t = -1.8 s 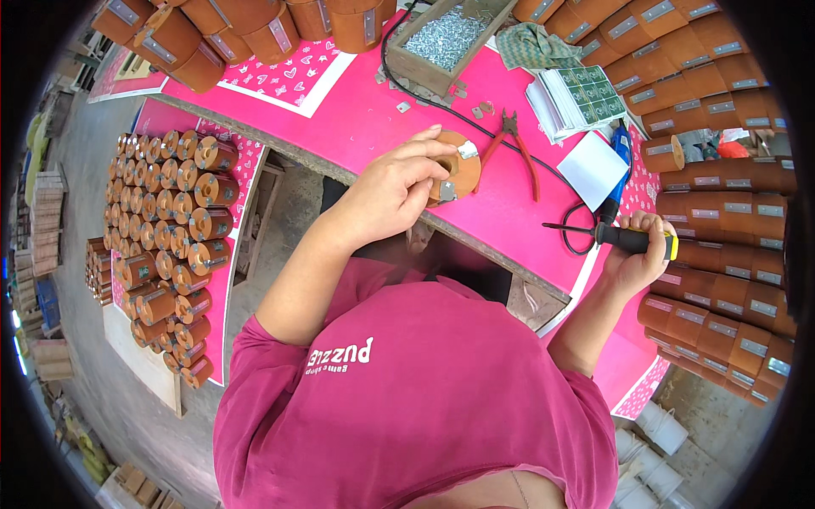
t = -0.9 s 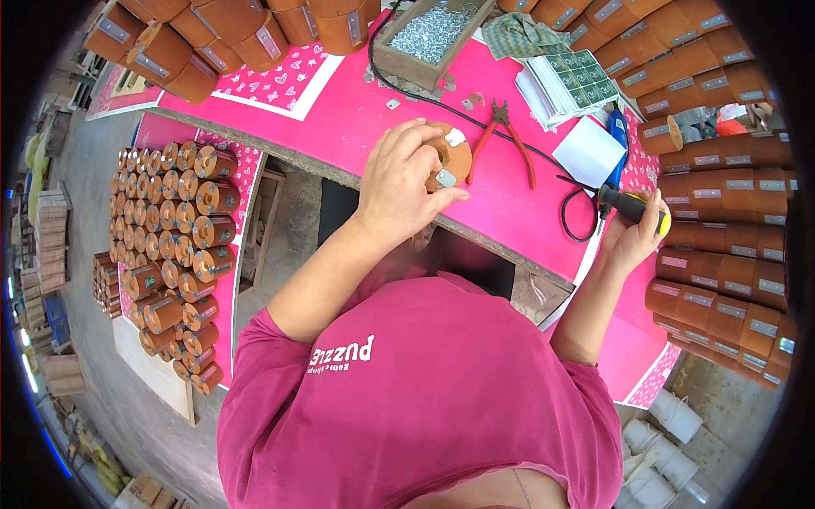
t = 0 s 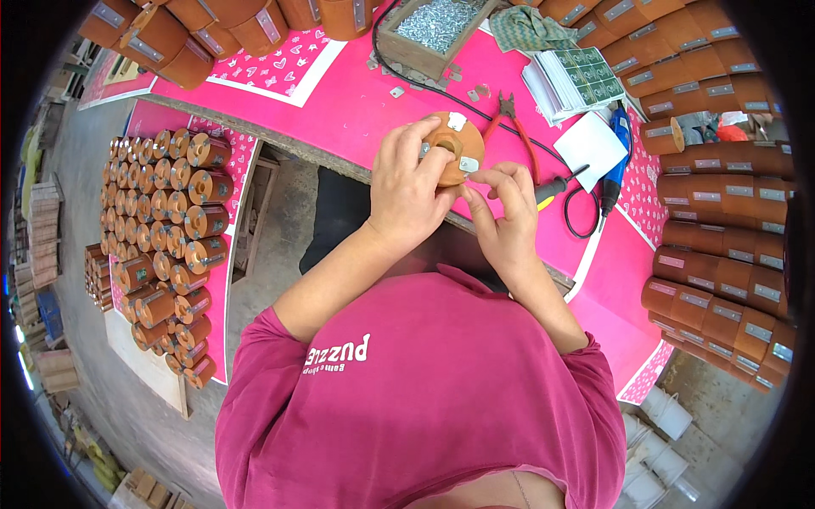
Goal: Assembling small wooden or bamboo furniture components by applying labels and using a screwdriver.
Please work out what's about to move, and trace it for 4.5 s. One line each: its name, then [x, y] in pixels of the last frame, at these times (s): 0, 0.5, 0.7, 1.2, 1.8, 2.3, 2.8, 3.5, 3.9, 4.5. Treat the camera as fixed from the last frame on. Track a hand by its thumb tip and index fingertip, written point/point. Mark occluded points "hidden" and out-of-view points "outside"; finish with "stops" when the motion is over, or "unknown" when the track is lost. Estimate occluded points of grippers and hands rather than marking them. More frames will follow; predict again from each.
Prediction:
brown wooden cylinder with metal brackets: [451, 148] [452, 147] [452, 148] [452, 147] [451, 146] [453, 147] [448, 148] [450, 149] [450, 150] [434, 150]
left hand: [452, 184]/[446, 157] [450, 182]/[447, 158] [451, 185]/[448, 158] [450, 186]/[446, 159] [456, 188]/[447, 159] [460, 187]/[474, 151] [462, 188]/[465, 173] [459, 179]/[450, 157] [466, 178]/[450, 159] [447, 177]/[431, 159]
right hand: [465, 193]/[476, 177] [461, 182]/[471, 173] [465, 181]/[474, 175] [467, 197]/[472, 192] [486, 202]/[491, 188] [497, 203]/[509, 168] [538, 197]/[557, 177] [554, 192]/[563, 180] stops

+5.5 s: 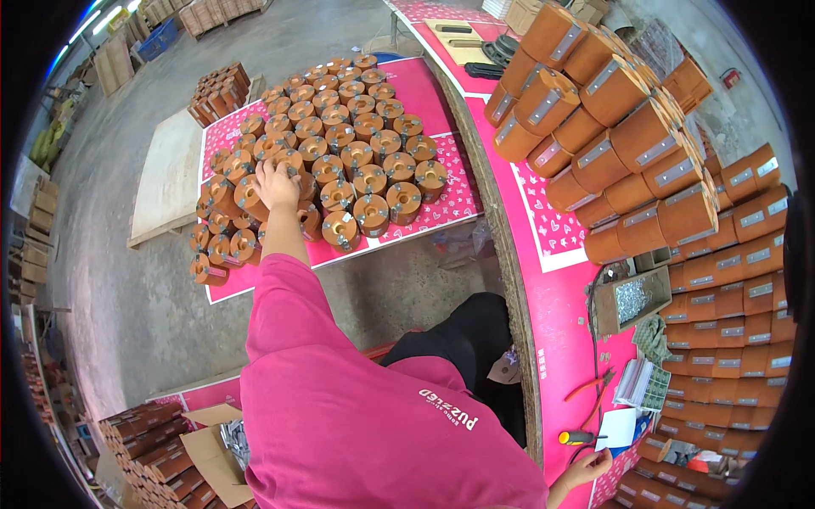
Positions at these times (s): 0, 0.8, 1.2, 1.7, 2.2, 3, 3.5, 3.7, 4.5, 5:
brown wooden cylinder with metal brackets: [256, 196] [289, 177] stops
brown wooden cylinder with metal brackets: [688, 214] [688, 214] [688, 214] [693, 204] [698, 221] [569, 382] stops
black and yellow screwdriver: [581, 438] [581, 438] [581, 438] [581, 438] [581, 438] [581, 438] [581, 438] [581, 438] [578, 434] [632, 459]
left hand: [296, 179]/[286, 167] [462, 185]/[463, 155] [622, 135]/[634, 107] [692, 237]/[708, 210] [693, 252]/[699, 228] [557, 405]/[571, 390] stops
right hand: [600, 454]/[606, 450] [591, 434]/[594, 430] [589, 440]/[592, 438] [588, 437]/[595, 433] [589, 434]/[594, 433] [581, 425]/[587, 423] [580, 424]/[585, 422] [579, 424]/[584, 422] [573, 442]/[582, 428] [619, 459]/[638, 453]

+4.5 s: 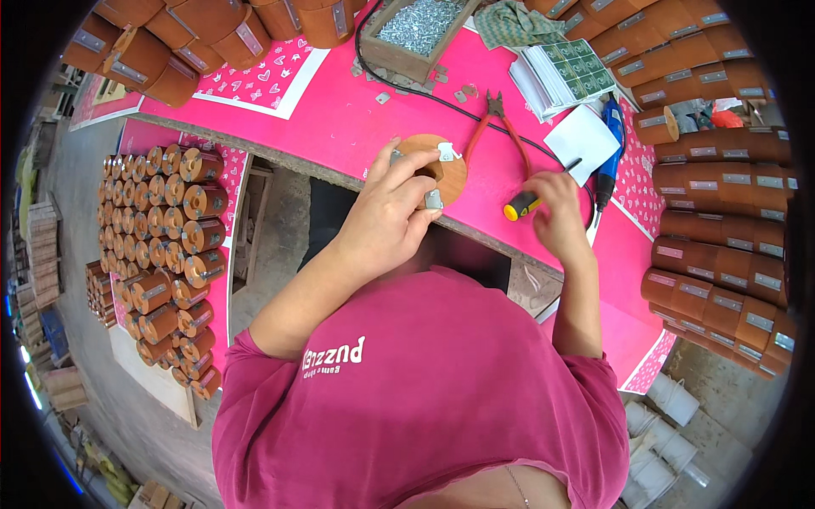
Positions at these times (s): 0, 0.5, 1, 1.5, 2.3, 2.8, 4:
black and yellow screwdriver: [535, 195] [621, 186] [558, 194] [529, 186] [518, 191] [496, 187] [514, 173]
right hand: [542, 205]/[532, 184] [604, 195]/[622, 172] [627, 167]/[655, 145] [564, 154]/[615, 137] [524, 164]/[592, 144] [489, 190]/[543, 147] [510, 190]/[549, 136]

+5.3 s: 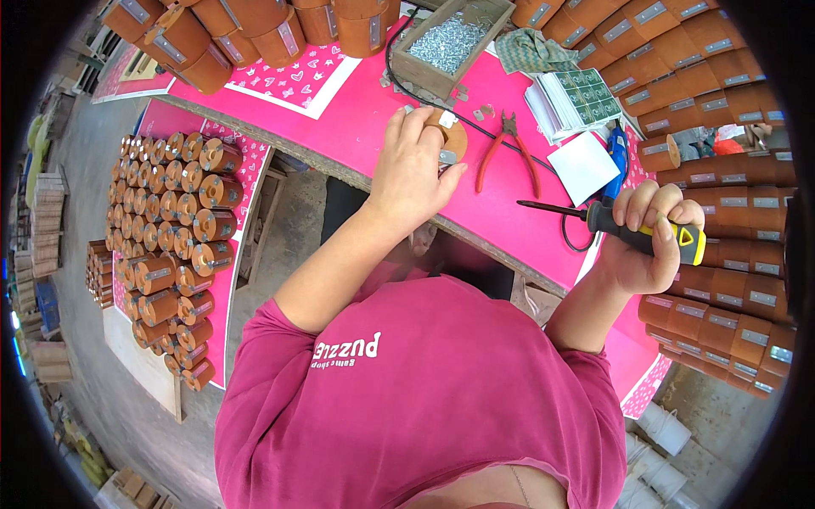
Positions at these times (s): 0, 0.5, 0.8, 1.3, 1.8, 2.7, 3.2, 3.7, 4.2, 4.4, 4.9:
black and yellow screwdriver: [614, 223] [610, 223] [604, 224] [601, 220] [596, 217] [589, 211] [585, 208] hidden hidden hidden [586, 213]
left hand: [455, 168]/[440, 138] [452, 174]/[453, 157] [453, 172]/[453, 155] [455, 174]/[447, 155] [443, 174]/[441, 150] [437, 173]/[442, 154] [448, 176]/[438, 156] [455, 177]/[440, 157] [453, 179]/[453, 160] [449, 180]/[449, 163] [437, 179]/[438, 159]
right hand: [664, 227]/[683, 209] [656, 223]/[676, 209] [653, 221]/[673, 208] [649, 216]/[669, 201] [644, 212]/[663, 197] [635, 204]/[655, 189] [631, 200]/[651, 186] unknown

